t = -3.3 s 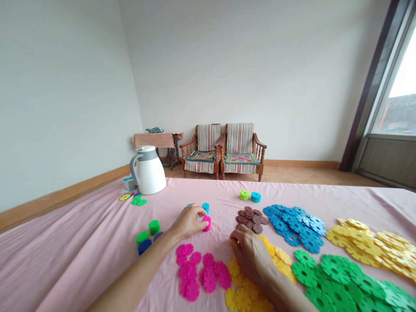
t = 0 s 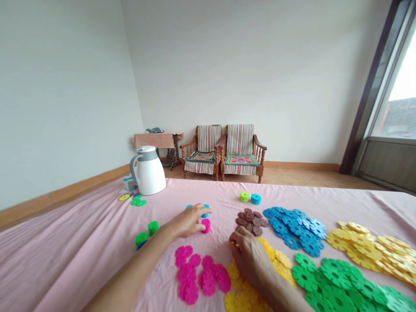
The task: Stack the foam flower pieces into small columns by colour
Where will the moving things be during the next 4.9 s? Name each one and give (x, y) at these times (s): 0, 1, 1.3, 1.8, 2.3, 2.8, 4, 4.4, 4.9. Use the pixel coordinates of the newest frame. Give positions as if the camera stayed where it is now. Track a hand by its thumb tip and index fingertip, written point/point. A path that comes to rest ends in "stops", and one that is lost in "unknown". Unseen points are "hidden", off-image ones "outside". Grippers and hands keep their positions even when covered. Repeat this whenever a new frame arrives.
stack of pink foam flowers: (206, 225) (206, 225) (206, 227) (205, 227) (204, 227) (204, 227) (198, 223) (192, 222) (193, 221)
left hand: (204, 227)/(213, 216) (191, 243)/(202, 230) (191, 244)/(203, 237) (193, 241)/(203, 238) (193, 243)/(203, 226) (196, 242)/(203, 231) (181, 255)/(190, 253) (180, 256)/(190, 254) (190, 290)/(194, 245)
right hand: (235, 243)/(234, 252) (222, 234)/(214, 228) (218, 234)/(212, 232) (216, 236)/(211, 236) (216, 238)/(211, 242) (215, 238)/(209, 239) (214, 233)/(204, 231) (210, 232)/(201, 231) (230, 297)/(218, 272)

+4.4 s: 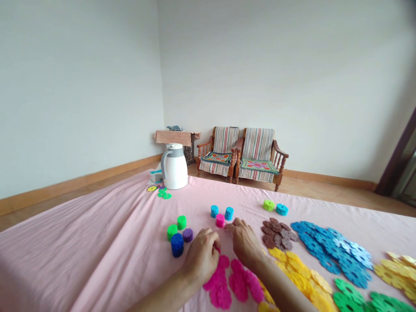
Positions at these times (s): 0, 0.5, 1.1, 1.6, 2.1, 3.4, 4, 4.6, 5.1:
left hand: (209, 252)/(219, 252) (223, 288)/(225, 245) (234, 276)/(238, 260) (230, 271)/(234, 256) (232, 259)/(238, 263) (222, 255)/(227, 253) (225, 258)/(231, 252) (215, 270)/(224, 261) (214, 268)/(221, 261)
right hand: (237, 234)/(226, 232) (266, 305)/(250, 276) (252, 270)/(242, 260) (255, 250)/(250, 249) (250, 265)/(240, 255) (252, 271)/(243, 261) (256, 272)/(249, 264) (251, 253)/(248, 247) (253, 275)/(245, 265)

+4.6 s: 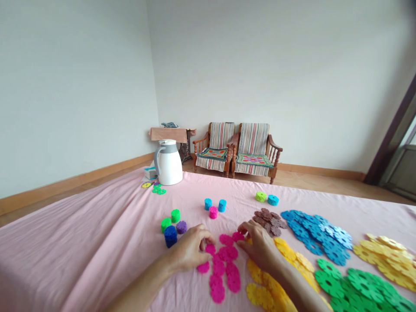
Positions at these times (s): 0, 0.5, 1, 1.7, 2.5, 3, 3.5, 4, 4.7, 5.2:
pink foam flower: hidden hidden (234, 255) (244, 253) (238, 234) (238, 236) hidden hidden hidden hidden
pink foam flower: (210, 250) (210, 249) (209, 249) (209, 249) (209, 248) (215, 239) (238, 233) (237, 235) (237, 235) hidden
pink foam flower: (228, 241) (228, 241) (228, 241) (228, 241) (228, 241) (228, 241) (228, 241) (228, 241) (226, 239) (236, 233)
left hand: (207, 258)/(215, 250) (205, 256)/(212, 250) (206, 256)/(211, 249) (207, 256)/(211, 249) (207, 255)/(212, 249) (215, 246)/(217, 239) (240, 240)/(244, 236) (223, 244)/(226, 236) (223, 242)/(226, 238) (238, 236)/(237, 230)
right hand: (242, 241)/(239, 236) (242, 261)/(234, 252) (242, 263)/(236, 252) (252, 260)/(242, 252) (244, 232)/(244, 234) (257, 226)/(254, 227) (260, 225)/(257, 227) (254, 237)/(249, 239) (250, 240)/(244, 240) (256, 233)/(249, 233)

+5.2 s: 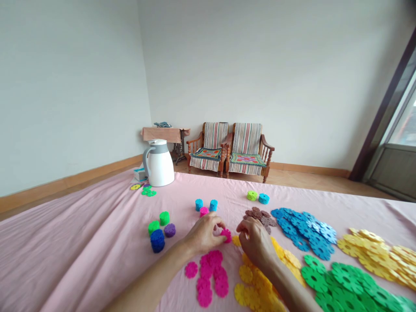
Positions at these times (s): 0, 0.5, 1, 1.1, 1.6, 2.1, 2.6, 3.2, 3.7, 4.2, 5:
pink foam flower: (212, 240) (211, 241) (222, 230) (224, 230) (226, 234) (226, 233) hidden hidden hidden hidden hidden
left hand: (228, 238)/(227, 230) (210, 248)/(214, 241) (221, 236)/(222, 229) (223, 236)/(225, 230) (222, 232)/(227, 226) (210, 228)/(217, 229) (225, 240)/(228, 231) (227, 240)/(229, 227) (220, 240)/(221, 241) (221, 240)/(222, 242) (223, 241)/(226, 234)
right hand: (246, 233)/(238, 234) (248, 234)/(240, 233) (249, 233)/(241, 233) (248, 233)/(240, 233) (245, 232)/(237, 233) (225, 268)/(216, 262) (231, 230)/(234, 233) (233, 230)/(233, 233) (240, 235)/(233, 235) (238, 237)/(232, 238) (236, 237)/(233, 236)

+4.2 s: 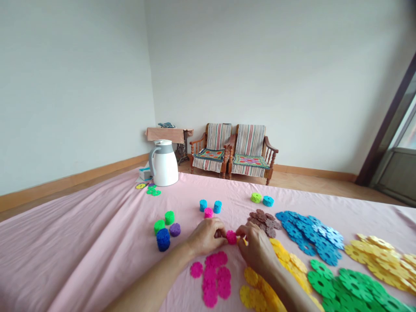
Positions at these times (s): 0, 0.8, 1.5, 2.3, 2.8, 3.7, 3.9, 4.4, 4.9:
pink foam flower: hidden (222, 258) (222, 259) (237, 228) (231, 232) (231, 233) (231, 233) hidden hidden
pink foam flower: hidden hidden hidden (218, 262) (218, 262) (218, 262) (218, 262) (236, 230) (232, 233)
left hand: (226, 241)/(227, 243) (228, 242)/(231, 235) (221, 233)/(226, 233) (226, 238)/(228, 236) (229, 240)/(231, 236) (220, 232)/(226, 232) (221, 232)/(226, 232) (230, 243)/(230, 237) (229, 241)/(229, 237)
right hand: (243, 239)/(237, 239) (241, 238)/(238, 238) (236, 263)/(226, 260) (241, 227)/(243, 230) (237, 232)/(237, 234) (234, 262)/(223, 256) (227, 268)/(216, 264) (240, 228)/(241, 230) (241, 230)/(239, 231)

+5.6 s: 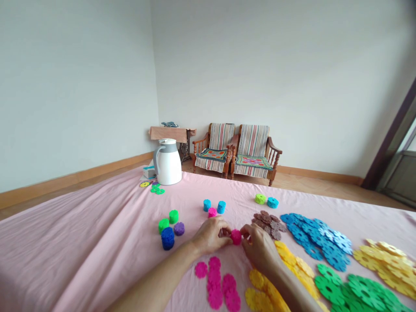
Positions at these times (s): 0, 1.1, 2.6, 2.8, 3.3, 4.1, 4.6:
pink foam flower: (214, 263) (214, 263) (236, 233) (235, 234) (235, 235) hidden hidden
small bunch of pink foam flowers: hidden hidden (230, 283) (230, 283) (229, 283) (239, 241) (238, 238)
left hand: (233, 241)/(233, 239) (222, 231)/(230, 231) (235, 240)/(234, 236) (235, 239)/(234, 236) (222, 232)/(231, 234) (245, 257)/(242, 234) (243, 248)/(247, 238)
right hand: (248, 239)/(242, 239) (240, 254)/(230, 257) (243, 231)/(242, 234) (244, 232)/(242, 233) (244, 288)/(230, 281) (243, 244)/(246, 245) (242, 235)/(245, 235)

